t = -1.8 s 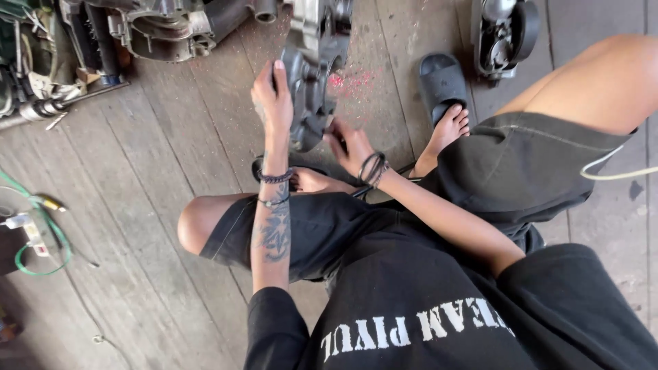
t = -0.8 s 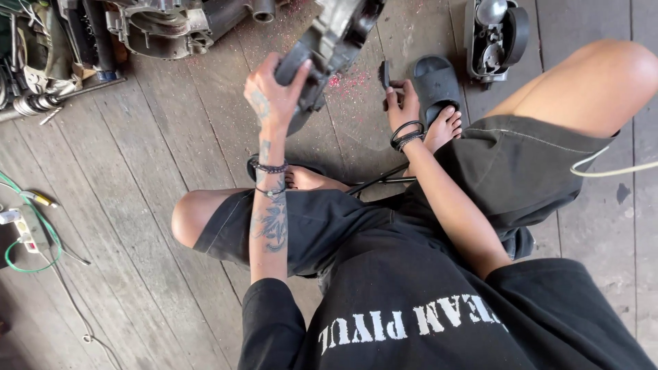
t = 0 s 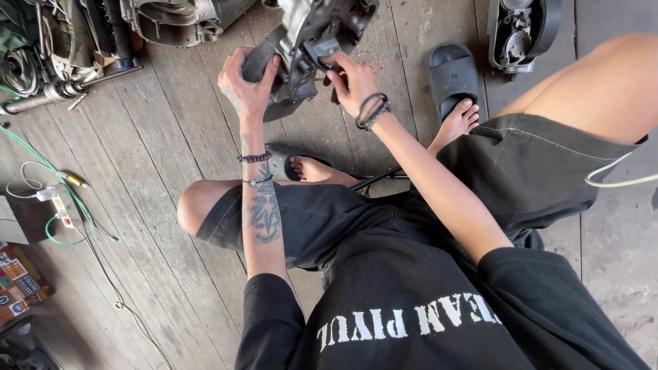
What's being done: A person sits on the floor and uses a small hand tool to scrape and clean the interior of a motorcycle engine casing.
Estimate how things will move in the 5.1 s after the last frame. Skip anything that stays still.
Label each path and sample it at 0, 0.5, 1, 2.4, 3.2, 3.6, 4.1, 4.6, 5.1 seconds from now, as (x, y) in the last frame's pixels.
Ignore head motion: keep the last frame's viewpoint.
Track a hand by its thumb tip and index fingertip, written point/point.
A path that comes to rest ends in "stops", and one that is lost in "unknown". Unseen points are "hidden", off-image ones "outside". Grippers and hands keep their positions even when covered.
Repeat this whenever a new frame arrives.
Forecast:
grey metal engine casing half: (311, 41) (315, 39) (322, 39) (325, 41) (332, 115) (333, 118) (330, 54) (321, 45) (321, 49)
small black scraping brush: (331, 62) (378, 64) (364, 66) (371, 72) (405, 90) (435, 95) (445, 85) (366, 62) (390, 52)
left hand: (277, 53)/(257, 55) (280, 54)/(261, 59) (290, 58)/(269, 61) (306, 76)/(277, 76) (318, 139)/(302, 121) (319, 133)/(301, 114) (312, 81)/(289, 80) (299, 75)/(282, 83) (299, 77)/(280, 89)
right hand: (334, 72)/(328, 59) (363, 58)/(355, 55) (369, 71)/(361, 64) (379, 75)/(381, 75) (417, 99)/(406, 79) (444, 99)/(438, 85) (449, 91)/(449, 78) (374, 71)/(365, 58) (405, 62)/(401, 59)

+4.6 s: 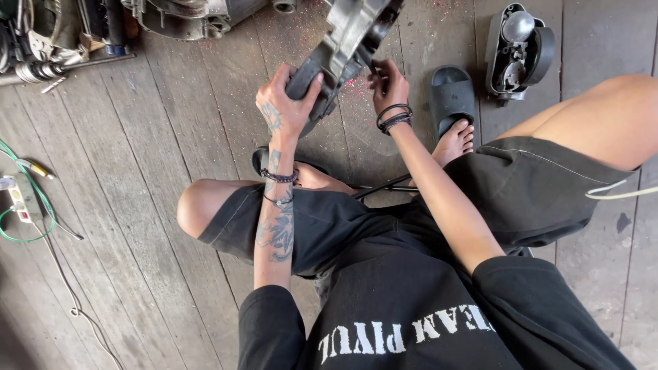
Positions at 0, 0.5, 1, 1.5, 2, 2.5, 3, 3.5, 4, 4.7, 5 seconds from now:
grey metal engine casing half: (344, 46) (343, 50) (345, 49) (348, 50) (351, 46) (350, 47) (364, 48) stops
small black scraping brush: (374, 70) (397, 64) (390, 60) (392, 65) (400, 71) (392, 61) (394, 67) (387, 71) (398, 82) (383, 79) (400, 80)
left hand: (318, 73)/(299, 78) (317, 74)/(295, 84) (318, 75)/(296, 86) (320, 75)/(299, 85) (322, 75)/(300, 86) (321, 75)/(300, 85) (330, 81)/(305, 84) (328, 82)/(305, 86) (334, 83)/(309, 90) stops
right hand: (381, 80)/(374, 66) (410, 75)/(406, 72) (397, 66)/(395, 61) (398, 72)/(397, 67) (409, 79)/(406, 73) (399, 76)/(397, 71) (399, 73)/(399, 68) (390, 80)/(389, 75) (393, 88)/(399, 81) (380, 82)/(384, 83) (392, 89)/(399, 89)

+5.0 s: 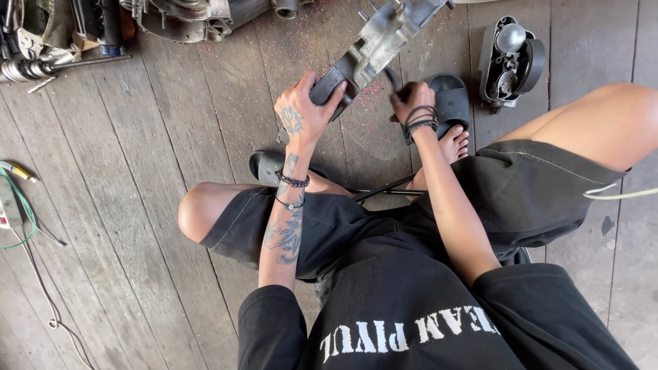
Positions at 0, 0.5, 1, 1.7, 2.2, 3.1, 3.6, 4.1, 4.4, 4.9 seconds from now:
grey metal engine casing half: (375, 51) (370, 50) (370, 49) (361, 51) (348, 47) (358, 45) stops
small black scraping brush: (398, 86) (399, 78) (413, 62) (394, 75) (359, 108) (384, 60) (381, 58) (377, 60) stops
left hand: (344, 84)/(318, 92) (339, 86)/(314, 93) (334, 85)/(313, 92) (330, 83)/(307, 94) (319, 77)/(297, 93) (328, 82)/(305, 96) (326, 79)/(303, 96) (329, 79)/(305, 95) stops
right hand: (391, 95)/(397, 95) (400, 83)/(407, 85) (417, 71)/(422, 71) (398, 78)/(403, 75) (364, 95)/(362, 104) (352, 63)/(384, 52) (356, 55)/(375, 51) (364, 56)/(371, 55) (366, 58)/(372, 55) (360, 61)/(370, 54)

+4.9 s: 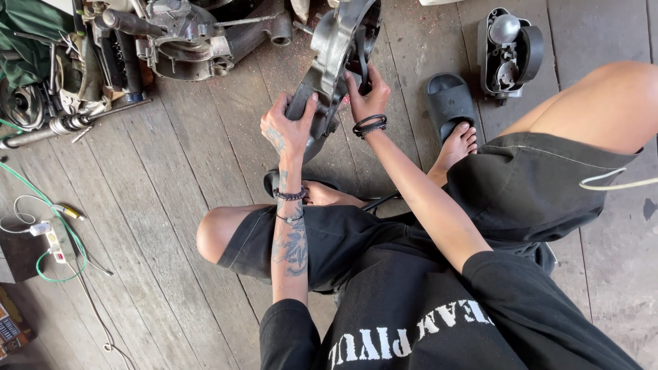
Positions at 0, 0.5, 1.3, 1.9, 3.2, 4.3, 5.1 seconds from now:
grey metal engine casing half: (335, 62) (326, 65) (321, 68) (327, 67) (329, 50) (326, 62) (327, 66)
small black scraping brush: (364, 72) (355, 76) (359, 74) (389, 53) (363, 76) stops
right hand: (347, 72)/(356, 64) (344, 86)/(350, 61) (355, 78)/(354, 76) (373, 57)/(368, 53) (357, 78)/(361, 77) (356, 78)/(358, 73) (360, 78)/(366, 77)

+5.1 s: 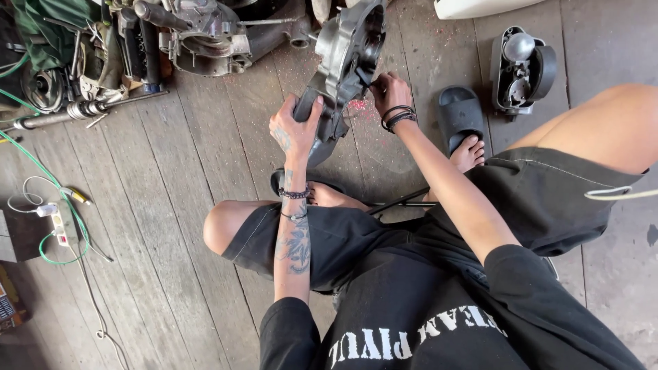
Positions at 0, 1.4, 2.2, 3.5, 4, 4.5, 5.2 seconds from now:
grey metal engine casing half: (341, 70) (348, 70) (345, 69) (349, 72) (351, 69) stops
small black scraping brush: (374, 86) (385, 95) (371, 87) (401, 91) (403, 98) (401, 108) (408, 93)
right hand: (372, 84)/(377, 84) (383, 98)/(385, 99) (371, 91)/(374, 93) (381, 107)/(364, 80) (383, 120)/(365, 95) (389, 124)/(375, 99) (388, 104)/(368, 72)

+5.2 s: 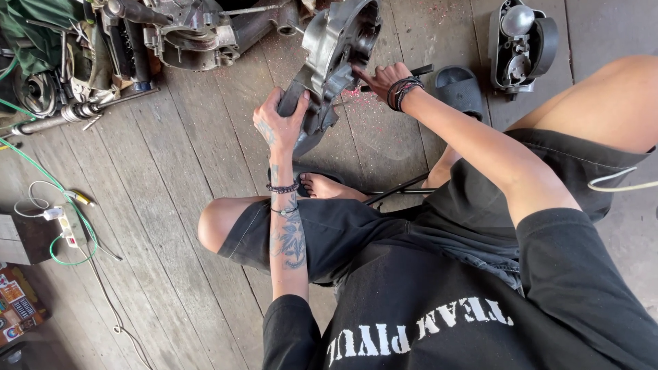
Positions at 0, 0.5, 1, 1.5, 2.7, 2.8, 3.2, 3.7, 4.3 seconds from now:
small black scraping brush: (397, 79) (394, 81) (393, 83) (399, 78) (408, 74) (414, 66) (400, 58) (412, 64) (444, 38)
left hand: (305, 93)/(287, 109) (307, 89)/(288, 110) (309, 90)/(289, 109) (308, 90)/(289, 108) (308, 89)/(289, 106) (307, 90)/(289, 106) (311, 91)/(292, 103) (312, 91)/(295, 100) (315, 95)/(298, 99)
right hand: (377, 92)/(354, 60) (375, 78)/(357, 54) (377, 85)/(358, 59) (379, 82)/(360, 54) (405, 76)/(408, 71) (401, 72)/(409, 69) (399, 30)/(392, 39) (415, 34)/(415, 48) outside

